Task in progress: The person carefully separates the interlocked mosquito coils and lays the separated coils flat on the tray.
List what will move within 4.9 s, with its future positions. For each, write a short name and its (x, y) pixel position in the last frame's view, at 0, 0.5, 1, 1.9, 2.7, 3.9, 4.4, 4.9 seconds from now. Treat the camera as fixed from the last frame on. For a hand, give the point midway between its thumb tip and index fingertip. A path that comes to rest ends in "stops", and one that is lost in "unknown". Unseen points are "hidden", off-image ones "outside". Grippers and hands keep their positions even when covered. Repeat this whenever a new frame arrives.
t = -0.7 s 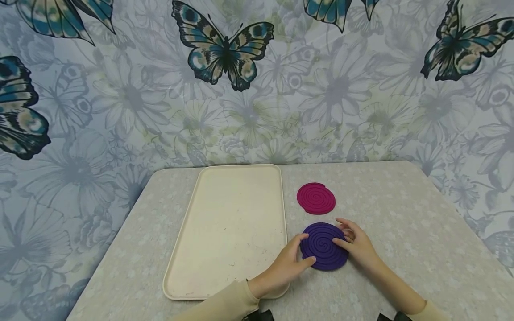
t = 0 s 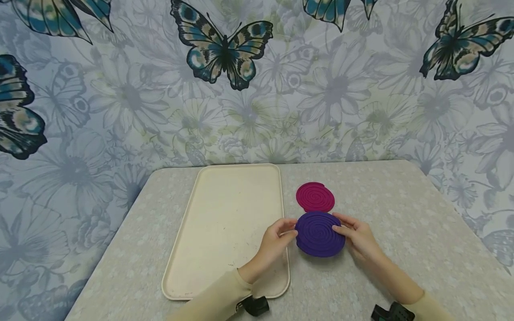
purple mosquito coil: (320, 234) (293, 192) (278, 187) (281, 182) (276, 173) (279, 178) (277, 178) (274, 179)
purple mosquito coil: (320, 234) (293, 192) (278, 187) (281, 182) (277, 173) (282, 175) (283, 174) (286, 172)
left hand: (290, 225) (267, 187) (251, 178) (270, 186) (276, 187) (277, 191) (277, 190) (263, 181)
right hand: (323, 219) (302, 181) (288, 178) (285, 174) (276, 180) (280, 177) (282, 175) (288, 175)

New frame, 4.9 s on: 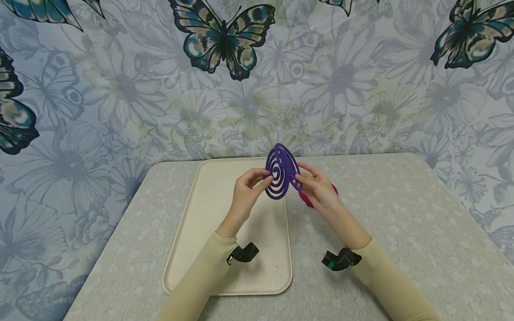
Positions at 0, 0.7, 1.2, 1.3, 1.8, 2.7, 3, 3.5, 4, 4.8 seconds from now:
purple mosquito coil: (276, 174) (270, 171) (268, 172) (269, 171) (260, 168) (260, 170) (252, 168) (229, 171) (225, 182) (223, 186)
purple mosquito coil: (288, 167) (294, 162) (300, 163) (301, 163) (295, 162) (302, 163) (305, 161) (297, 166) (291, 170) (272, 175)
left hand: (264, 176) (249, 169) (244, 166) (244, 165) (238, 162) (235, 161) (228, 160) (208, 165) (206, 174) (198, 175)
right hand: (290, 170) (303, 163) (310, 158) (311, 157) (306, 160) (313, 158) (316, 158) (309, 163) (302, 168) (280, 172)

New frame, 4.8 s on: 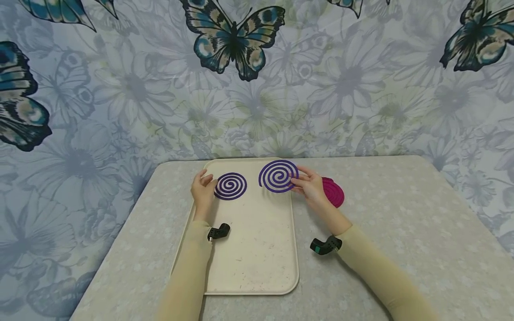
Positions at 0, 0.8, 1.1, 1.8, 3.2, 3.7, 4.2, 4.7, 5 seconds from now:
purple mosquito coil: (279, 176) (265, 183) stops
pink interlocked mosquito coils: (329, 192) (329, 192) (329, 192) (329, 192) (324, 193) (321, 187) (304, 181) (301, 187) (301, 180)
left hand: (205, 175) (209, 173) (210, 173) (240, 173) (300, 193) (296, 188) (286, 185) stops
right hand: (287, 172) (269, 177) (275, 177) (319, 178) (327, 185) (323, 179) (303, 172) (298, 178) (294, 183)

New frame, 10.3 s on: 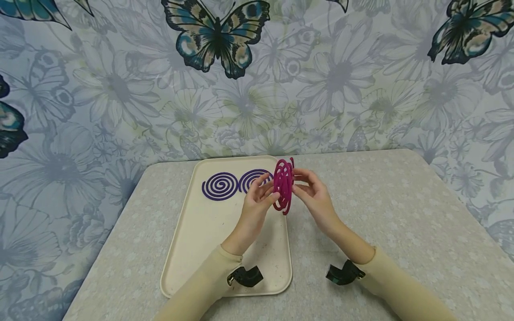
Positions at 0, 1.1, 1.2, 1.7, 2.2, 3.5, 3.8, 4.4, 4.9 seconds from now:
pink interlocked mosquito coils: (284, 185) (288, 179) (287, 178) (281, 174) (277, 172) (290, 186) (289, 186) (286, 182) (280, 171)
left hand: (268, 182) (266, 186) (265, 186) (260, 180) (258, 179) (262, 179) (261, 181) (261, 181) (257, 178)
right hand: (285, 177) (288, 182) (289, 181) (285, 187) (289, 180) (297, 177) (298, 177) (296, 178) (290, 179)

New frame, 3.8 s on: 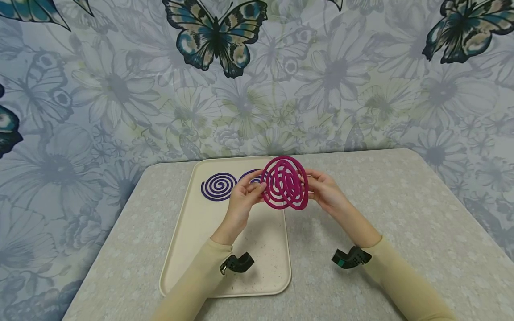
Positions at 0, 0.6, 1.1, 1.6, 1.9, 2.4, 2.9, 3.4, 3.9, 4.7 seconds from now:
pink interlocked mosquito coils: (285, 183) (282, 179) (276, 168) (273, 168) (273, 168) (275, 166) (275, 167) (279, 172) (281, 174) (280, 177)
right hand: (294, 175) (292, 175) (286, 176) (288, 173) (285, 175) (288, 171) (290, 168) (282, 171) (282, 177) (289, 172)

